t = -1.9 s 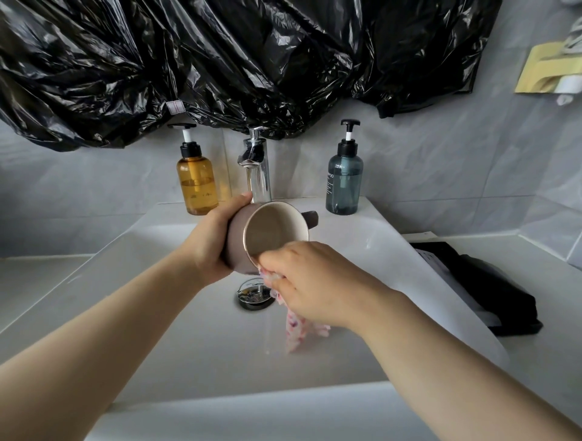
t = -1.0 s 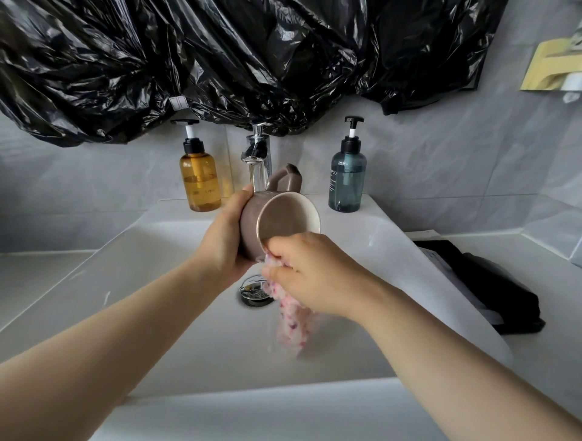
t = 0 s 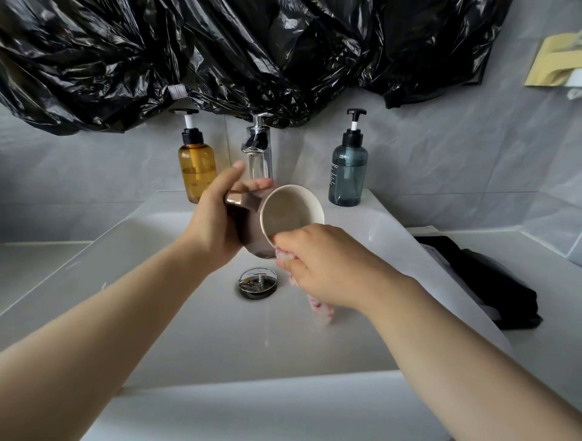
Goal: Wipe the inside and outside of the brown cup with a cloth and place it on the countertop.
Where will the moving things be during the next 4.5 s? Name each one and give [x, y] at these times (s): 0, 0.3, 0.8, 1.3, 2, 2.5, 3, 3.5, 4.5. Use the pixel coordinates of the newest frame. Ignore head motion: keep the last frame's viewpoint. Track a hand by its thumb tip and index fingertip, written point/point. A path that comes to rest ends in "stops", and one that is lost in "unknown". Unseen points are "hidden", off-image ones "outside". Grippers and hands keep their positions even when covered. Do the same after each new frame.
brown mug: [280, 219] [280, 212] [282, 215] [277, 212] [278, 218] [266, 222] [271, 227] [272, 222] [278, 223]
pink patterned cloth: [314, 300] [282, 299] [310, 297] [302, 270] [316, 177] [293, 206] [290, 203] [280, 199] [276, 212]
left hand: [246, 165]/[274, 187] [250, 189]/[279, 181] [264, 171]/[290, 214] [262, 180]/[293, 218] [259, 187]/[281, 219] [253, 183]/[284, 209] [256, 182]/[285, 209] [254, 181]/[284, 204] [261, 184]/[288, 231]
right hand: [279, 252]/[294, 262] [261, 243]/[290, 247] [274, 247]/[295, 255] [275, 215]/[275, 217] [338, 177]/[332, 139] [312, 217]/[284, 197] [301, 214]/[294, 179] [295, 235]/[270, 212] [284, 269]/[255, 223]

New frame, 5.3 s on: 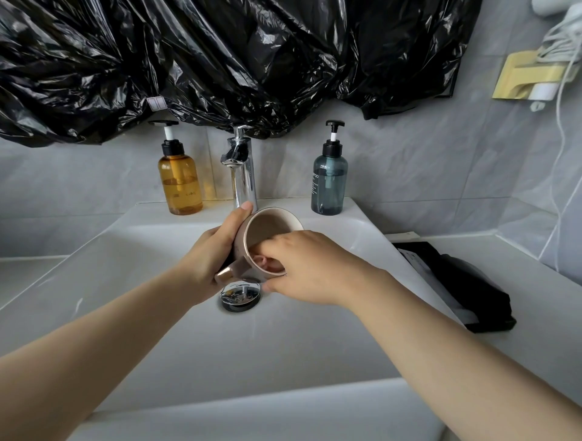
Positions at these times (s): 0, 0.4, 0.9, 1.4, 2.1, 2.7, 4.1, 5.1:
brown mug: [266, 242] [267, 241] [272, 239] [289, 241] [258, 233] [252, 220] [261, 214] [280, 197]
pink patterned cloth: [266, 261] [271, 252] [285, 210] [297, 197] [340, 245] [290, 255] [287, 256] [299, 239]
left hand: [255, 206]/[267, 244] [253, 204]/[267, 246] [244, 178]/[253, 198] [268, 213]/[261, 239] [236, 197]/[238, 220] [244, 196]/[253, 222] [247, 192]/[254, 215] [237, 191]/[265, 206]
right hand: [257, 285]/[269, 267] [260, 279]/[267, 264] [277, 238]/[276, 221] [297, 202]/[289, 205] [347, 162]/[335, 186] [276, 220]/[285, 171] [278, 195]/[295, 189] [320, 161]/[296, 172]

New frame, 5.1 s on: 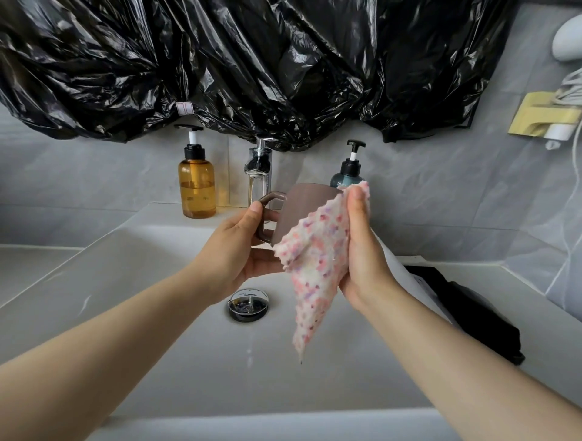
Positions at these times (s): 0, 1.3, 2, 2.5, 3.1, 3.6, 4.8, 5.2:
brown mug: [303, 211] [308, 214] [290, 231] [301, 220] [304, 224] [293, 233] [283, 229] [288, 232]
pink patterned cloth: [318, 255] [326, 256] [317, 258] [321, 264] [329, 257] [333, 252] [326, 254] [328, 269]
left hand: [260, 201]/[286, 219] [291, 203]/[311, 230] [288, 207]/[314, 233] [290, 214]/[308, 231] [306, 231]/[308, 230] [304, 233]/[298, 227] [291, 210]/[292, 220] [287, 209]/[292, 218]
right hand: [351, 181]/[320, 188] [366, 191]/[344, 199] [335, 193]/[320, 196] [340, 204]/[318, 221] [348, 200]/[328, 213] [335, 202]/[336, 233] [324, 211]/[316, 204] [323, 206]/[317, 210]

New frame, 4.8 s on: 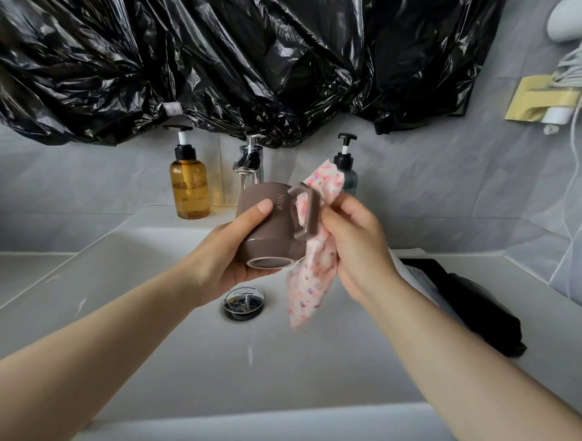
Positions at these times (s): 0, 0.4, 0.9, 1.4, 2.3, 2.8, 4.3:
brown mug: [272, 225] [277, 228] [276, 226] [250, 203] [246, 202] [256, 202] [244, 187]
pink patterned cloth: [316, 250] [320, 264] [315, 267] [300, 247] [287, 281] [300, 253] [285, 289]
left hand: [278, 206]/[281, 217] [274, 206]/[282, 215] [271, 206]/[281, 216] [240, 180]/[262, 200] [243, 179]/[265, 191] [259, 184]/[270, 195] [235, 169]/[255, 184]
right hand: [312, 207]/[305, 199] [311, 202]/[306, 205] [318, 201]/[308, 208] [298, 201]/[297, 198] [287, 223]/[285, 235] [306, 200]/[300, 207] [272, 233]/[278, 227]

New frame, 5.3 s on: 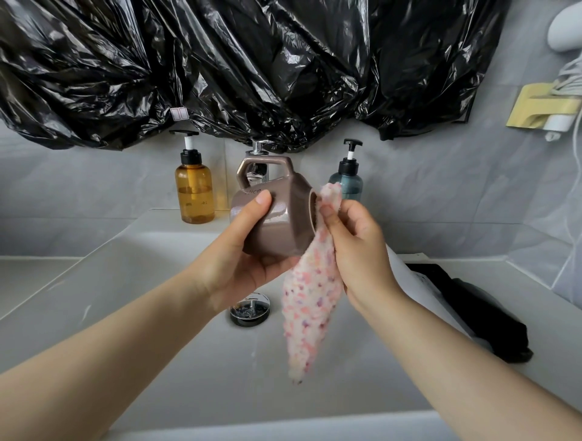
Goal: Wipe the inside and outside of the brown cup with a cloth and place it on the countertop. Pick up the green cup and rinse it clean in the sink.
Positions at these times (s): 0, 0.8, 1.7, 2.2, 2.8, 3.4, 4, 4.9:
brown mug: [274, 215] [274, 202] [251, 231] outside outside outside outside outside
pink patterned cloth: [312, 284] [317, 285] [353, 288] [2, 412] outside outside outside outside
left hand: [274, 195]/[292, 206] [267, 182]/[288, 193] [254, 242]/[230, 206] outside outside outside outside outside
right hand: [321, 199]/[315, 207] [325, 201]/[315, 207] [345, 196]/[345, 215] outside outside outside outside outside

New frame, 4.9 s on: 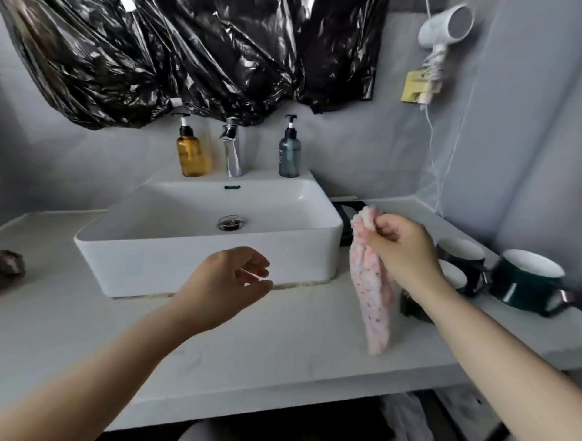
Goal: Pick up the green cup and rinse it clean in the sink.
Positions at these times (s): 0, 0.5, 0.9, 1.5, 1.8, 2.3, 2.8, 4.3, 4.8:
pink patterned cloth: [370, 280] [378, 245] [377, 251] [377, 251] [377, 251] [377, 251] [377, 251] [377, 251] hidden
green mug: [433, 291] [433, 291] [433, 291] [436, 288] [419, 262] [276, 167] [237, 176] [225, 182] [210, 164]
left hand: [269, 282]/[267, 269] [307, 261]/[308, 252] [366, 277]/[365, 271] [411, 294]/[407, 300] [395, 279]/[388, 286] [252, 176]/[250, 187] [218, 186]/[219, 190] [204, 175]/[210, 186] [197, 160]/[195, 173]
right hand: [358, 224]/[362, 237] [376, 219]/[372, 219] [427, 250]/[421, 240] [452, 306]/[455, 277] [448, 270]/[444, 255] [313, 169]/[302, 177] [242, 173]/[246, 183] [246, 164]/[242, 171] [237, 118]/[231, 126]

